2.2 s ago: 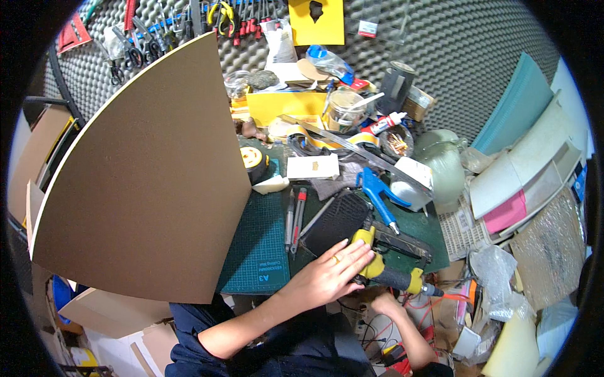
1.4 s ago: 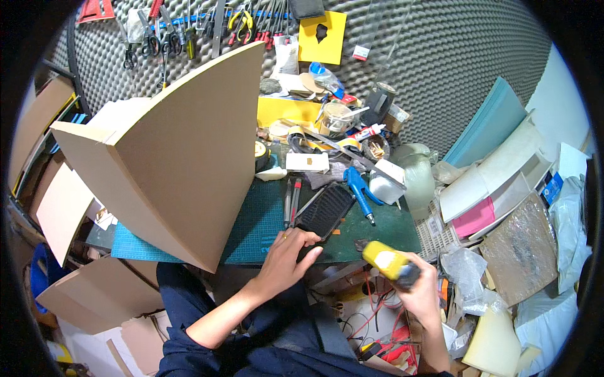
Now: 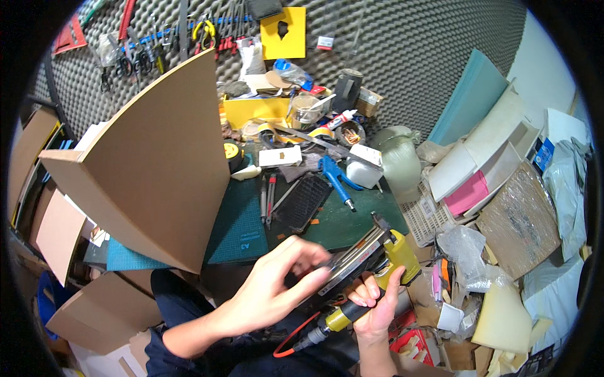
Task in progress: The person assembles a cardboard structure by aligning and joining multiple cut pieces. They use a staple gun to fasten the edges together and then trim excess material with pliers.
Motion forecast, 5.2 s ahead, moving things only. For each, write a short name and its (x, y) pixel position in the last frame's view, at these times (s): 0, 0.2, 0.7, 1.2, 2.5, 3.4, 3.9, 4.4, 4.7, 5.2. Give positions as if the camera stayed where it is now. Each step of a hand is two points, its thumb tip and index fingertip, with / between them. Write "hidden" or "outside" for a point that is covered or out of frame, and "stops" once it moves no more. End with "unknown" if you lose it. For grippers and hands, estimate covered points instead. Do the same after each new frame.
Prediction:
yellow pneumatic staple gun: (373, 269) (359, 276) (356, 277) (353, 286) (344, 303) (345, 287) (360, 289) (353, 283) (356, 262) (322, 222)
black plastic tray: (301, 202) (301, 202) (301, 202) (301, 202) (301, 189) stops
left hand: (327, 281)/(325, 260) (335, 261)/(331, 255) (327, 260)/(326, 261) (334, 281)/(334, 271) (279, 207)/(277, 188) (302, 347)/(314, 325) (306, 330)/(307, 293) (285, 324)/(282, 287) (165, 279)/(152, 258) (104, 176)/(103, 154)
right hand: (405, 269)/(374, 277) (390, 275)/(359, 285) (390, 278)/(357, 291) (384, 289)/(350, 296) (383, 289)/(366, 299) (381, 284)/(362, 313) (389, 293)/(371, 315) (364, 297)/(349, 301) (362, 279)/(363, 255) (311, 255)/(308, 226)

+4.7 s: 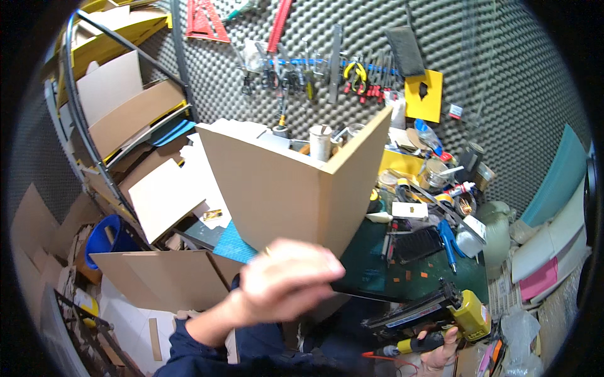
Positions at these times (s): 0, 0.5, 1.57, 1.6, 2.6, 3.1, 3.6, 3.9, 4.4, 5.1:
yellow pneumatic staple gun: (445, 316) (448, 271) (413, 220) (414, 220) (429, 204) (420, 211) (415, 220) (410, 223) (480, 291) (427, 283)
left hand: (325, 286)/(337, 267) (319, 187)/(330, 170) (313, 181)/(320, 168) (313, 183)/(319, 168) (309, 183)/(317, 171) (312, 187)/(319, 172) (315, 199)/(321, 172) (317, 194)/(322, 174) (321, 182)/(325, 166) (308, 182)/(309, 166)
right hand: (446, 330)/(451, 312) (433, 297)/(433, 275) (388, 277)/(391, 239) (388, 276)/(390, 239) (380, 279)/(378, 244) (383, 278)/(385, 243) (389, 272)/(394, 237) (393, 265)/(398, 230) (475, 301)/(480, 288) (435, 304)/(440, 280)

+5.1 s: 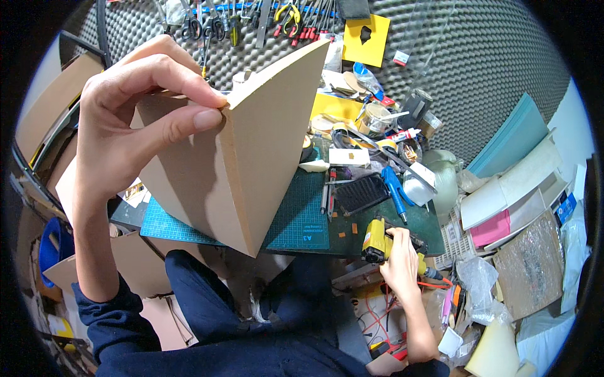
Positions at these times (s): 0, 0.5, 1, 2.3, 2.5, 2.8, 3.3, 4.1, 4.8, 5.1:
yellow pneumatic staple gun: (382, 243) (366, 239) (323, 259) (371, 242) (375, 241) (412, 252) (502, 166) (438, 154) (494, 98) (538, 62)
left hand: (210, 130)/(209, 108) (218, 125)/(226, 103) (224, 122)/(228, 97) (225, 128)/(229, 106) (223, 128)/(226, 108) (216, 133)/(219, 111) (211, 137)/(203, 116) (207, 138)/(208, 117) (212, 147)/(209, 117) (216, 146)/(216, 116)
right hand: (389, 257)/(391, 232) (381, 256)/(387, 228) (253, 261)/(267, 249) (385, 259)/(397, 231) (384, 259)/(388, 229) (401, 265)/(407, 244) (334, 250)/(326, 216) (324, 246)/(318, 210) (323, 252)/(317, 204) (328, 250)/(320, 204)

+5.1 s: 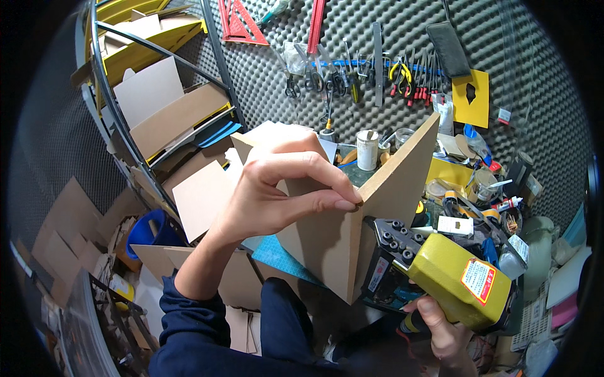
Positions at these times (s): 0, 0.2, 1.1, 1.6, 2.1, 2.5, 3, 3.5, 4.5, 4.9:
yellow pneumatic staple gun: (446, 275) (449, 275) (445, 275) (445, 277) (444, 276) (445, 276) (450, 278) (454, 323) (425, 334) (408, 332)
left hand: (345, 214)/(348, 193) (346, 215)/(351, 193) (341, 209)/(345, 193) (343, 210)/(345, 193) (341, 208)/(343, 192) (342, 207)/(345, 192) (345, 202)/(355, 185) (310, 286)/(313, 281) (346, 301)/(356, 293) (347, 302)/(352, 297)
right hand: (412, 312)/(417, 271) (414, 304)/(431, 261) (408, 309)/(411, 270) (406, 309)/(412, 273) (406, 307)/(413, 271) (408, 306)/(421, 266) (429, 302)/(435, 264) (435, 336)/(436, 322) (414, 344)/(410, 335) (396, 341)/(396, 333)

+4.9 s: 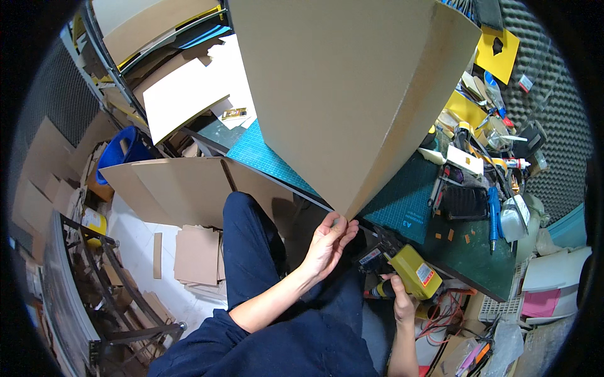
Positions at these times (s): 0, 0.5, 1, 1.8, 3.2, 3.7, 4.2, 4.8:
yellow pneumatic staple gun: (406, 270) (385, 262) (374, 269) (367, 272) (457, 256) (467, 200) (468, 202) (473, 200)
left hand: (340, 221)/(344, 216) (331, 223)/(336, 219) (327, 225)/(333, 216) (325, 225)/(332, 216) (405, 54)/(430, 21) (400, 39)/(411, 22) (400, 38)/(413, 21) (400, 37)/(416, 23)
right hand: (392, 278)/(391, 267) (370, 268)/(376, 253) (359, 272)/(367, 258) (353, 274)/(360, 262) (429, 273)/(432, 246) (434, 230)/(429, 194) (435, 229)/(430, 193) (440, 229)/(443, 192)

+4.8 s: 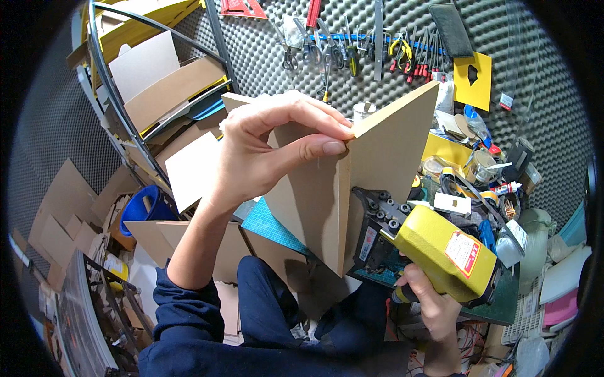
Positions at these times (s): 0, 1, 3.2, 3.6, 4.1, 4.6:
left hand: (334, 151)/(343, 137) (337, 192)/(346, 136) (319, 143)/(337, 134) stops
right hand: (399, 279)/(404, 248) (391, 281)/(392, 250) (403, 271)/(411, 236) (400, 273)/(407, 240) (406, 273)/(412, 237) (405, 273)/(412, 237)

